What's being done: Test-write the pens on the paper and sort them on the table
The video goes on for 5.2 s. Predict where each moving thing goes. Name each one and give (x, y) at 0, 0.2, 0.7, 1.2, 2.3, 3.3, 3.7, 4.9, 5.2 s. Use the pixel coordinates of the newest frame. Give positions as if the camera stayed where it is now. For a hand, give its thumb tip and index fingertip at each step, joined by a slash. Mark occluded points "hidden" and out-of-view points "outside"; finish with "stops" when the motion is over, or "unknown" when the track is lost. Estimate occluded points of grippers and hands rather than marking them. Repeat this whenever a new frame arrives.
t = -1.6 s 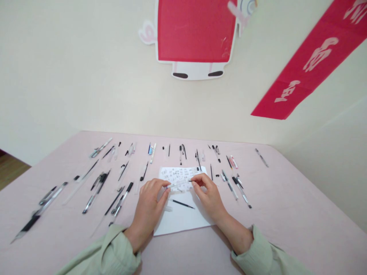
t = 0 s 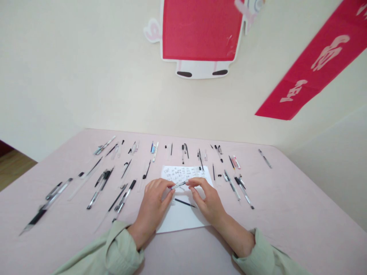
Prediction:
clear retractable pen barrel: (176, 186) (177, 184) (170, 178) (171, 180) (174, 183) (171, 184) (170, 183) (163, 182) (165, 184)
black ink refill: (185, 203) (185, 203) (185, 203) (191, 191) (197, 181) (187, 182) (187, 182) (179, 173) (182, 174)
left hand: (174, 190)/(175, 188) (174, 190)/(174, 188) (167, 184)/(169, 182) (165, 184)/(169, 180) (167, 187)/(171, 183) stops
right hand: (194, 189)/(189, 184) (194, 189)/(189, 182) (188, 196)/(187, 196) (193, 193)/(193, 194) (199, 183)/(192, 183) (198, 183)/(194, 184) (198, 182)/(195, 184) (193, 186)/(191, 184) (184, 189)/(181, 190)

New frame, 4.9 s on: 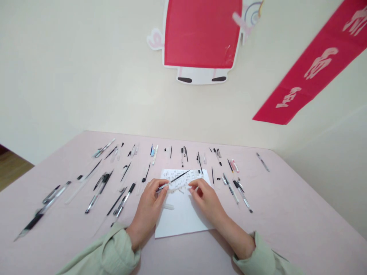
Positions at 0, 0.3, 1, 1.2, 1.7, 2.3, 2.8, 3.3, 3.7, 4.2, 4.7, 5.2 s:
black ink refill: (179, 176) (182, 177) (183, 179) (183, 180) (183, 183) (181, 176) (179, 174) (179, 175) (181, 176) (182, 178) (182, 181) (181, 187)
translucent white pen grip section: (169, 206) (169, 206) (169, 206) (169, 206) (169, 206) (169, 206) (168, 207) (193, 182) (200, 170) (200, 173) (194, 178) (188, 185)
small metal pen spring: (181, 192) (181, 191) (196, 175) (195, 176) (191, 180) hidden hidden hidden hidden hidden hidden hidden
left hand: (166, 186)/(169, 185) (168, 187)/(170, 185) (168, 187)/(170, 186) (168, 188)/(171, 186) (170, 189)/(172, 187) (168, 187)/(170, 185) (167, 185)/(169, 183) (167, 185)/(169, 183) (167, 186)/(170, 184) (168, 186)/(170, 184) (168, 187)/(171, 186) (172, 191)/(175, 189)
right hand: (193, 190)/(190, 188) (183, 192)/(181, 193) (199, 177)/(196, 176) (198, 178)/(195, 177) (194, 181)/(191, 180) (198, 177)/(199, 168) (171, 210)/(166, 209) (189, 183)/(189, 181) (200, 173)/(198, 165) (200, 176)/(194, 174) (199, 181)/(189, 177) (191, 188)/(188, 187)

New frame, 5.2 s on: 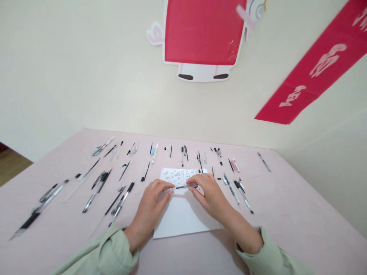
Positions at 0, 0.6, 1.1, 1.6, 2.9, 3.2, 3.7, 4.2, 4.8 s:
right hand: (190, 188)/(188, 187) (191, 186)/(191, 177) (195, 180)/(197, 187) (196, 177)/(200, 190) (195, 179)/(200, 190) stops

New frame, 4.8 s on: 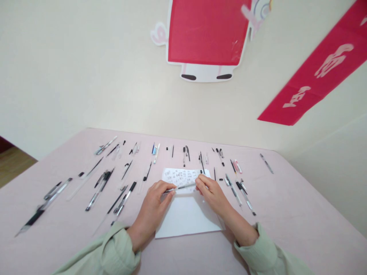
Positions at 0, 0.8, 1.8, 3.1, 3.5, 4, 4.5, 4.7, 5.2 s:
clear retractable pen barrel: (170, 189) (177, 192) (189, 200) (188, 199) (194, 200) (207, 189) (206, 185) stops
left hand: (174, 191)/(176, 190) (175, 194)/(179, 191) (187, 215)/(195, 209) (187, 217)/(195, 210) (186, 221)/(193, 201) (182, 215)/(187, 207) stops
right hand: (196, 180)/(201, 192) (201, 175)/(201, 186) (191, 180)/(191, 186) (194, 179)/(189, 186) (193, 186)/(189, 182) (189, 190)/(192, 190) stops

